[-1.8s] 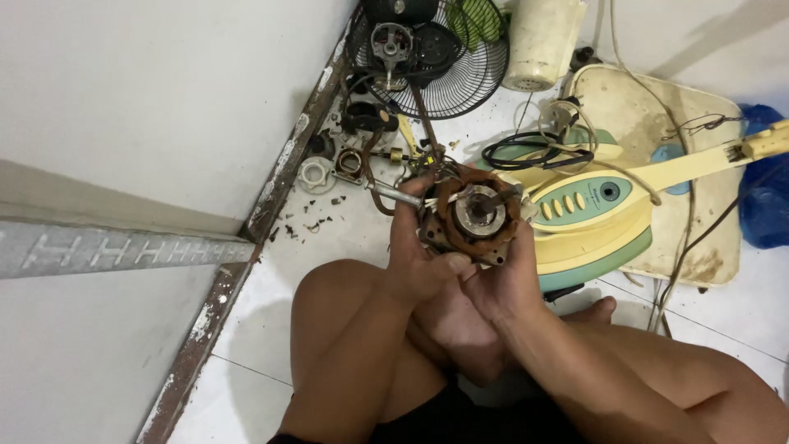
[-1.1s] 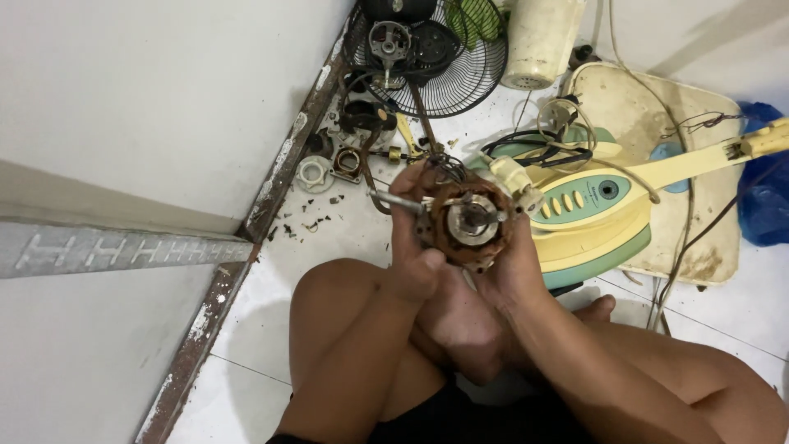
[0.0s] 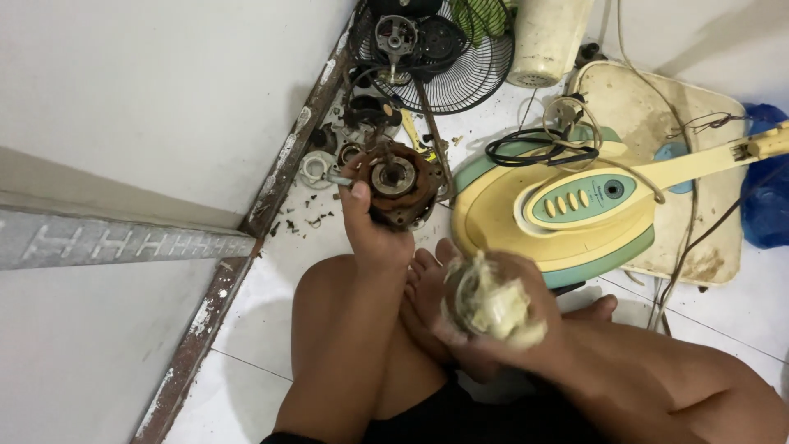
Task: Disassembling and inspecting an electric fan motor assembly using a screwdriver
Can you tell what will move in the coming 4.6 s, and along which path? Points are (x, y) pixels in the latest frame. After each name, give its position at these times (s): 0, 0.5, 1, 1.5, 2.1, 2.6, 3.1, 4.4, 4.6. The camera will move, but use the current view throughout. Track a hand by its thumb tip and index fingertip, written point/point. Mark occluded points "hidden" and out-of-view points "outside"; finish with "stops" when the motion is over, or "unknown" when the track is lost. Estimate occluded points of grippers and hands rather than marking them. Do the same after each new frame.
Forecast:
motor stator with copper windings: (394, 185) (410, 187) (420, 190) (429, 194) (503, 178) (566, 175) (566, 180) (532, 200) (525, 199)
front motor housing with rotor and shaft: (392, 175) (408, 179) (420, 182) (430, 189) (477, 194) (493, 210) (491, 216) (488, 225) (484, 222)
rear motor housing with cream gearbox: (489, 302) (429, 357) (449, 358) stops
left hand: (364, 188)/(367, 157) (381, 192)/(372, 157) (391, 192)/(387, 156) (372, 200)/(388, 161) (500, 238)/(455, 171) (489, 252)/(472, 173) (489, 263)/(469, 177) (505, 268)/(476, 186) (501, 262)/(472, 180)
right hand: (447, 333)/(446, 281) (442, 350)/(427, 333) (476, 385)/(460, 293) (414, 239)/(454, 151) (511, 200)/(532, 166) (581, 212)/(603, 154) (592, 216)/(599, 154) (542, 244)/(568, 162) (544, 232)/(560, 170)

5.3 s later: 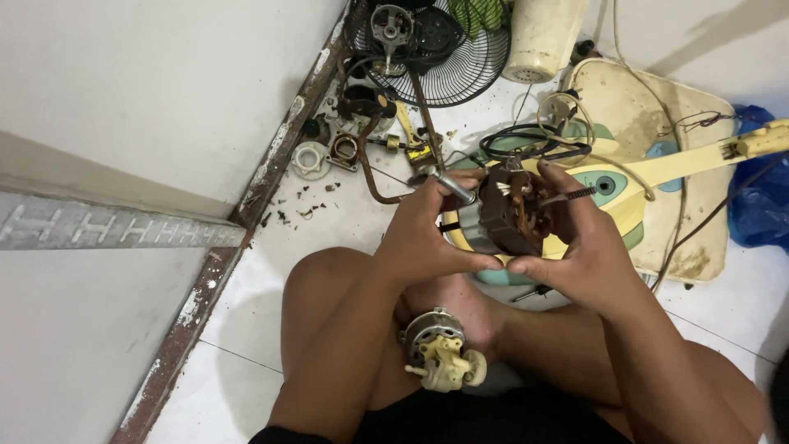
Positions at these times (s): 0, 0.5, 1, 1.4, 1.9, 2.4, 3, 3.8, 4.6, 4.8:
motor stator with copper windings: (514, 211) (518, 219) (522, 224) (524, 232) (518, 223) (525, 216) (513, 211) (492, 197) (482, 196) (482, 197)
front motor housing with rotor and shaft: (475, 220) (475, 224) (477, 227) (472, 233) (473, 226) (485, 214) (503, 209) (492, 197) (482, 200) (483, 201)
left hand: (496, 267)/(470, 186) (491, 274)/(479, 185) (494, 279)/(484, 187) (485, 281)/(484, 190) (494, 272)/(480, 190) (497, 256)/(490, 171) (486, 237)/(486, 165) (483, 224)/(467, 153) (469, 221)/(457, 156) (470, 222)/(457, 154)
right hand: (517, 267)/(553, 165) (516, 288)/(544, 167) (521, 292)/(560, 173) (525, 292)/(571, 194) (513, 282)/(571, 188) (505, 274)/(579, 176) (492, 254)/(562, 179) (475, 237)/(521, 162) (504, 183)/(511, 175) (507, 185)/(512, 173)

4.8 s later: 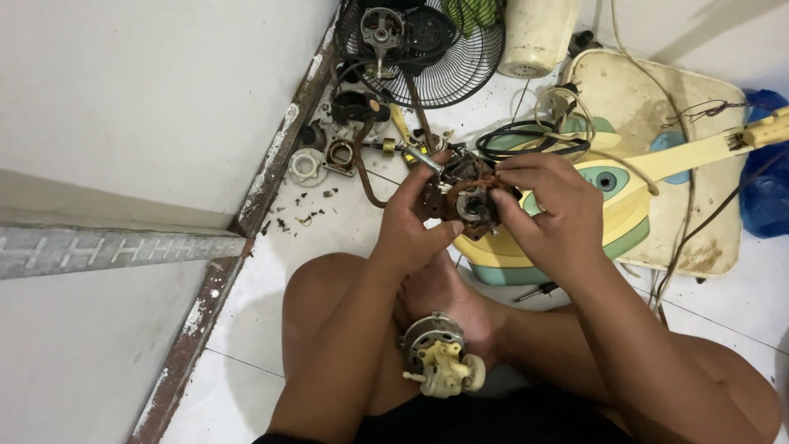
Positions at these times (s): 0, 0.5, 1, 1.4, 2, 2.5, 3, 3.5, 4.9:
motor stator with copper windings: (471, 200) (452, 195) (462, 195) (470, 185) (422, 162) (425, 161) (438, 164) (422, 156) (468, 177)
front motor housing with rotor and shaft: (472, 205) (450, 197) (464, 198) (471, 187) (421, 159) (425, 159) (439, 163) (403, 149) (449, 162)
rear motor housing with cream gearbox: (439, 356) (439, 356) (439, 356) (439, 356) (433, 358) (559, 273) (562, 220) (476, 180) (502, 226)
left hand: (461, 225)/(446, 157) (439, 216)/(427, 145) (449, 220)/(433, 149) (454, 205)/(438, 168) (406, 172)/(387, 148) (413, 170)/(384, 147) (432, 179)/(403, 158) (435, 177)/(408, 161) (441, 210)/(434, 162)
right hand: (494, 188)/(499, 176) (536, 195)/(552, 142) (503, 202)/(497, 165) (510, 186)/(503, 159) (443, 389)/(439, 350) (616, 273)/(547, 258) (581, 252)/(580, 212) (469, 214)/(506, 174) (538, 280)/(505, 209)

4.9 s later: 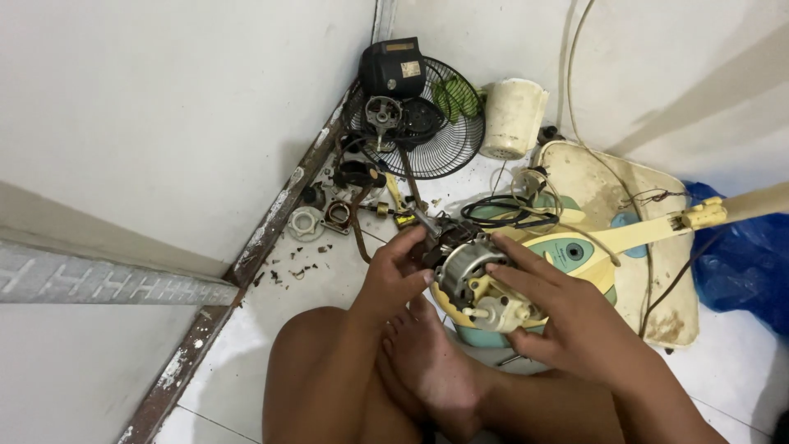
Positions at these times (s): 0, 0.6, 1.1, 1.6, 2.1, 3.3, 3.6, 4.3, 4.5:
motor stator with copper windings: (454, 242) (457, 243) (455, 243) (456, 262) (452, 249) (420, 234) (424, 246) (430, 251) (434, 257)
front motor housing with rotor and shaft: (438, 228) (444, 228) (449, 229) (458, 241) (448, 233) (419, 221) (417, 231) (421, 234) (424, 235)
rear motor housing with cream gearbox: (483, 286) (485, 291) (470, 295) (437, 309) (449, 294) (432, 279) (453, 367) (415, 416) (415, 416)
left hand: (429, 270)/(424, 227) (439, 272)/(427, 227) (427, 273)/(445, 225) (404, 294)/(415, 229) (438, 282)/(426, 235) (382, 234)/(421, 229) (389, 240)/(396, 219) (387, 241)/(400, 215) (393, 241)/(410, 209)
right hand: (517, 338)/(487, 270) (503, 342)/(493, 268) (476, 348)/(483, 297) (440, 349)/(461, 297) (469, 346)/(477, 264) (454, 320)/(445, 287) (480, 414)/(475, 356) (453, 415)/(457, 385) (454, 292)/(461, 223)

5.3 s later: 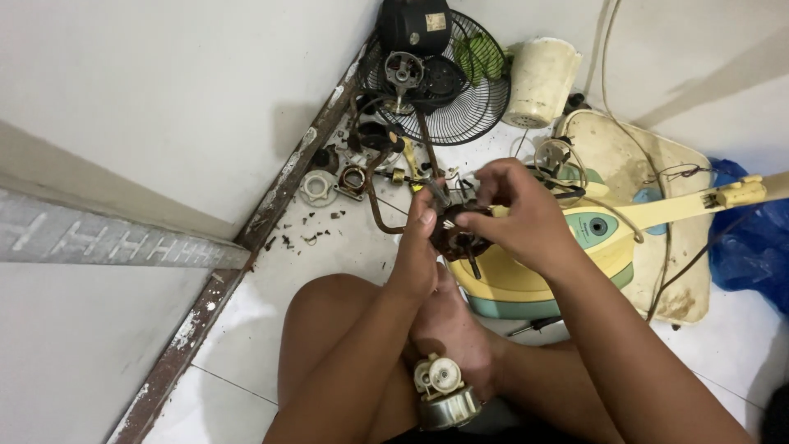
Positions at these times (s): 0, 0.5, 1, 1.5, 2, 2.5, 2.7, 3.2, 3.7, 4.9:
motor stator with copper windings: (462, 234) (463, 235) (465, 238) (468, 240) (469, 241) (466, 239) (465, 239) (467, 242) (468, 243) (471, 248)
front motor housing with rotor and shaft: (454, 202) (453, 202) (453, 210) (459, 217) (463, 217) stops
left hand: (431, 211)/(440, 179) (443, 210)/(441, 178) (454, 214)/(445, 186) (455, 210)/(443, 187) (458, 210)/(453, 188) (441, 207)/(451, 192) (435, 205)/(448, 191) (434, 206)/(448, 193) (434, 203)/(449, 191) (437, 204)/(458, 202)
right hand: (459, 221)/(481, 179) (494, 204)/(497, 170) (497, 226)/(458, 202) (509, 239)/(492, 218) (503, 230)/(503, 224) (504, 224)/(491, 200) (505, 218)/(488, 205) (490, 231)/(489, 205) (495, 226)/(499, 219) (498, 234)/(486, 211)

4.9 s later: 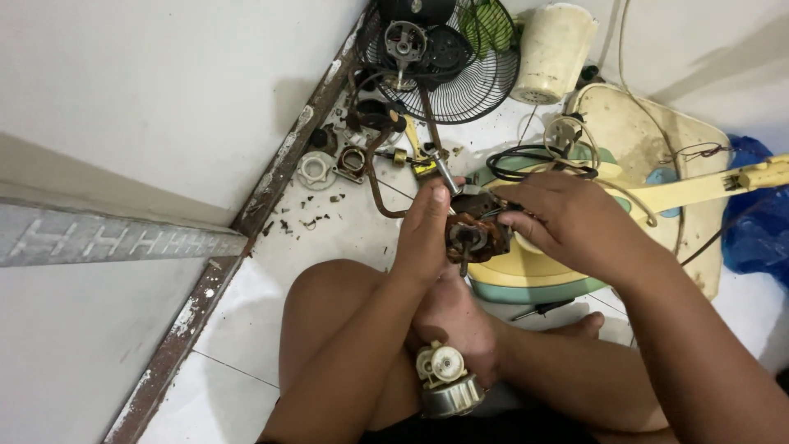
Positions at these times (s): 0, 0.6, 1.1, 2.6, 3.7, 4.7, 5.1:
motor stator with copper windings: (476, 234) (473, 244) (472, 238) (479, 242) (481, 232) (527, 276) (536, 285)
front motor housing with rotor and shaft: (469, 207) (475, 216) (472, 212) (480, 216) (480, 205) (492, 262) (501, 273)
left hand: (440, 189)/(462, 185) (441, 194)/(461, 197) (453, 188)/(473, 190) (454, 188)/(472, 195) (447, 197)/(461, 180) (509, 325)/(533, 220) (518, 337)/(543, 224)
right hand: (504, 220)/(492, 195) (513, 242)/(509, 233) (513, 240)/(505, 237) (515, 232)/(510, 235) (517, 200)/(514, 188) (529, 226)/(513, 195) (544, 229)/(522, 201)

